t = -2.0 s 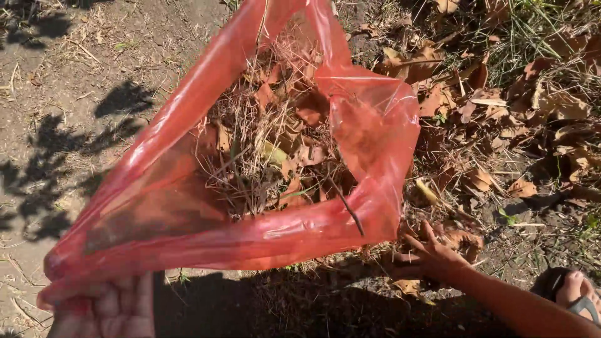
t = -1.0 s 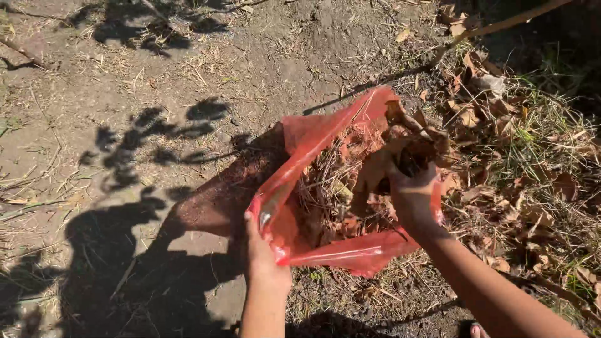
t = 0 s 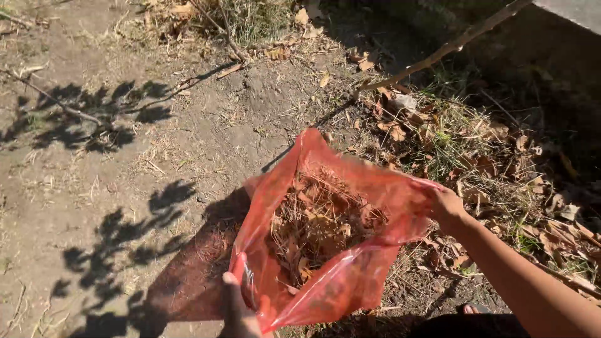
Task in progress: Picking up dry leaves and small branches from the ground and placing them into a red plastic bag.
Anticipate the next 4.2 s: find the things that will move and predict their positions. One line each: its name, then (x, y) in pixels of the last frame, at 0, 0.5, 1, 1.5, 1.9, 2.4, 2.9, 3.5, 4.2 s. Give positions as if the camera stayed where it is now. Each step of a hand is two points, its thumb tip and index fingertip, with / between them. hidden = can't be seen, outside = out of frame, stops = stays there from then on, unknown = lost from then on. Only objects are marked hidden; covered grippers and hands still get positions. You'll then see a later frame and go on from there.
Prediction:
red plastic bag: (319, 230) (545, 273) hidden hidden hidden hidden hidden hidden outside
left hand: (227, 293)/(244, 276) (334, 160)/(361, 161) unknown
right hand: (429, 182)/(414, 180) outside unknown

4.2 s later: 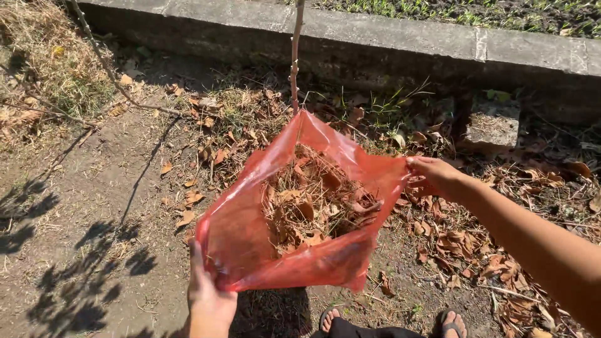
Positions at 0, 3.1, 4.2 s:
red plastic bag: (300, 211) (383, 216) (393, 202)
handful of dry orange-tan leaves: hidden (438, 176) (383, 209)
left hand: (191, 243)/(212, 232) (374, 256)/(361, 249) (379, 223)/(370, 218)
right hand: (410, 157)/(404, 170) (435, 182)/(433, 178) (396, 222)/(389, 213)

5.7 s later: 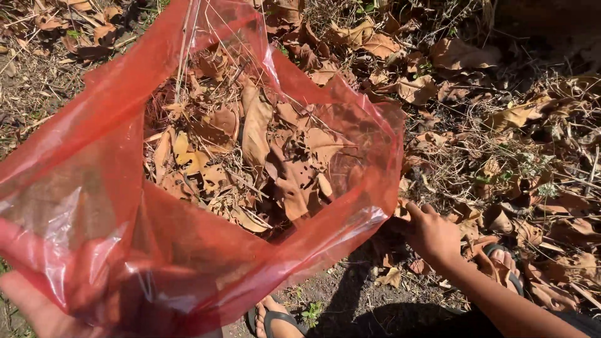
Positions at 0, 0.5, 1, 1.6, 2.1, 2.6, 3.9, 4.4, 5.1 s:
red plastic bag: hidden hidden (206, 162) (204, 146) (152, 113) (232, 119) hidden hidden (304, 176)
handful of broad dry tan leaves: hidden hidden hidden (482, 111) (300, 98) (263, 163) hidden hidden (358, 169)
handful of dry leaves and twigs: hidden hidden hidden hidden hidden hidden (478, 251) (500, 213) (431, 207)
right hand: (404, 226)/(409, 207) (347, 164)/(354, 132) (372, 218)/(368, 208) (458, 131)/(466, 118) (249, 88)/(250, 80) (299, 228)/(311, 136) (454, 250)/(506, 248) (477, 237)/(521, 199) (402, 227)/(435, 190)

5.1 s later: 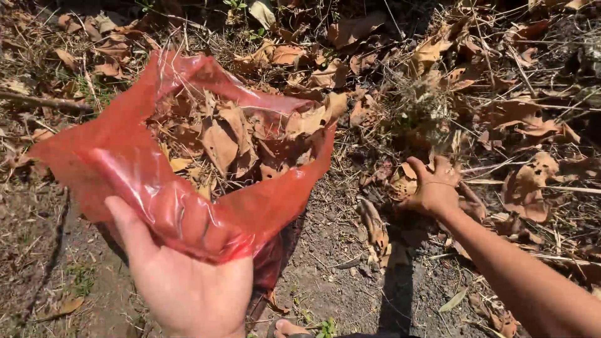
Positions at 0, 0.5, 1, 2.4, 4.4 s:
red plastic bag: (202, 160) (163, 168) (86, 161) outside (72, 156)
handful of broad dry tan leaves: (254, 136) (226, 129) (163, 117) hidden hidden
handful of dry leaves and twigs: (418, 174) (418, 173) (414, 97) (115, 112) hidden
left hand: (107, 200)/(153, 227) (49, 234)/(110, 255) outside/(1, 232) outside outside
right hand: (399, 205)/(413, 156) (421, 204)/(421, 175) (393, 129)/(407, 108) (55, 223)/(69, 206) (320, 100)/(317, 99)

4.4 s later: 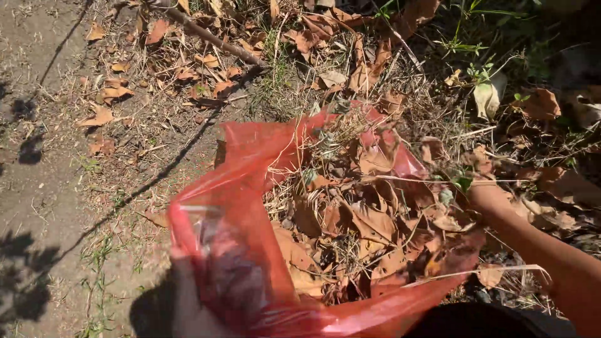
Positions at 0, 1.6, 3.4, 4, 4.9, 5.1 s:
red plastic bag: (310, 235) (351, 241) (303, 227) (296, 218) (269, 231) (315, 151)
left hand: (170, 263)/(222, 236) (231, 232)/(235, 203) (159, 305)/(112, 257) (120, 224)/(110, 184) (61, 234)/(16, 209) (79, 225)/(19, 203)
right hand: (469, 194)/(465, 188) (335, 313)/(323, 270) (536, 244)/(530, 197) (475, 92)/(477, 91) (490, 131)/(485, 102) outside/(591, 55)

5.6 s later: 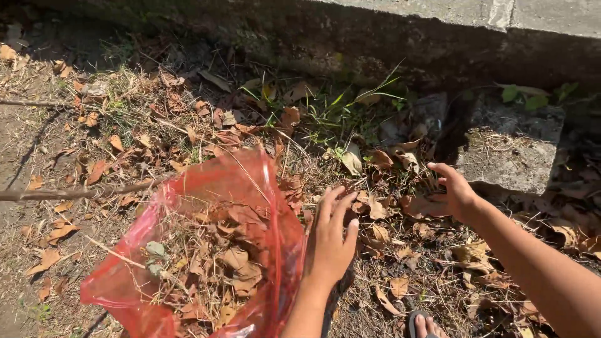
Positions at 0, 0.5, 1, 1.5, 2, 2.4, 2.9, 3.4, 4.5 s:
bunch of curled dry leaves: (380, 174) (380, 174) (377, 187) (388, 202) (394, 237) (418, 236) (403, 254) (391, 253) (349, 191)
left hand: (351, 223)/(348, 194) (369, 191)/(356, 157) (362, 195)/(356, 163) (365, 199)/(359, 185) (394, 244)/(373, 228) (362, 244)/(351, 234) (351, 248)/(344, 256) (370, 248)/(363, 255) (341, 201)/(330, 182)
right hand: (432, 166)/(435, 166) (392, 162)/(404, 127) (375, 175)/(380, 142) (389, 185)/(383, 174) (400, 236)/(397, 221) (443, 238)/(435, 216) (407, 236)/(421, 224) (364, 263)/(384, 246) (344, 193)/(344, 185)

